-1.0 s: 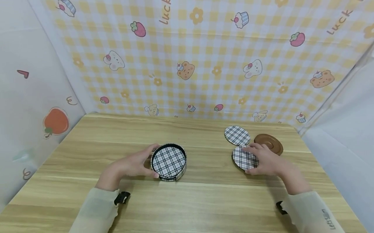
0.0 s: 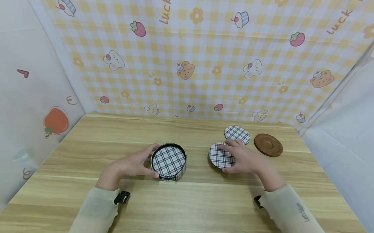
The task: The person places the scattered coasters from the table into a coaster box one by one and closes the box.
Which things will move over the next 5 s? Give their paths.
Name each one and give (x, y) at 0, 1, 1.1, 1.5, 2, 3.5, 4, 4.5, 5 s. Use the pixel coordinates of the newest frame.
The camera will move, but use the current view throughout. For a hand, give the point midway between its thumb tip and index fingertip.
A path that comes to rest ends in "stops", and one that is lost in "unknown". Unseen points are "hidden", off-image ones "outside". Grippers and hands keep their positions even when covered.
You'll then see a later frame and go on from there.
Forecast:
round plaid coaster: (223, 155) (192, 154) (189, 154) (176, 155) (167, 158) (169, 161) stops
right hand: (219, 159) (188, 158) (185, 158) (172, 160) (164, 162) (194, 154) (217, 146) (232, 140) (235, 137)

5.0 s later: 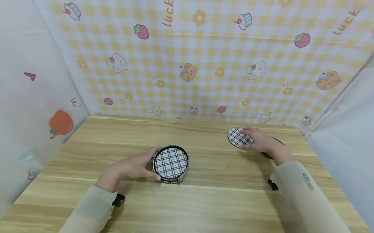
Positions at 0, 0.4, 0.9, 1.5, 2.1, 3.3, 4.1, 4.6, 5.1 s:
round plaid coaster: (240, 138) (239, 137) (239, 137) (239, 139) (237, 144) (220, 146) (196, 151) (178, 157) (170, 161)
right hand: (238, 140) (237, 139) (237, 139) (236, 142) (235, 147) (218, 148) (193, 155) (176, 162) (168, 166)

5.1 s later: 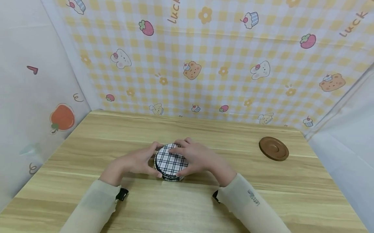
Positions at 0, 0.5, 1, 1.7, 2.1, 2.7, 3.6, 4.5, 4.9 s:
round brown wooden lid: (273, 148) (273, 148) (273, 148) (273, 148) (273, 148) (273, 148) (272, 146) (270, 148) (266, 148)
right hand: (170, 164) (168, 164) (180, 161) (225, 154) (248, 153) (266, 152) (270, 152) (268, 155) (264, 154)

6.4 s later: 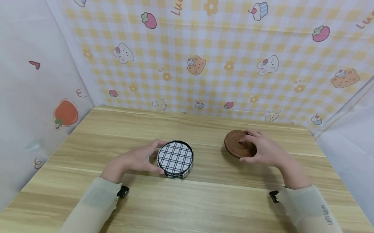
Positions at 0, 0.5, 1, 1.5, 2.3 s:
round brown wooden lid: (240, 144) (222, 146) (202, 147) (182, 153) (174, 156)
right hand: (239, 152) (221, 154) (200, 156) (181, 162) (175, 165)

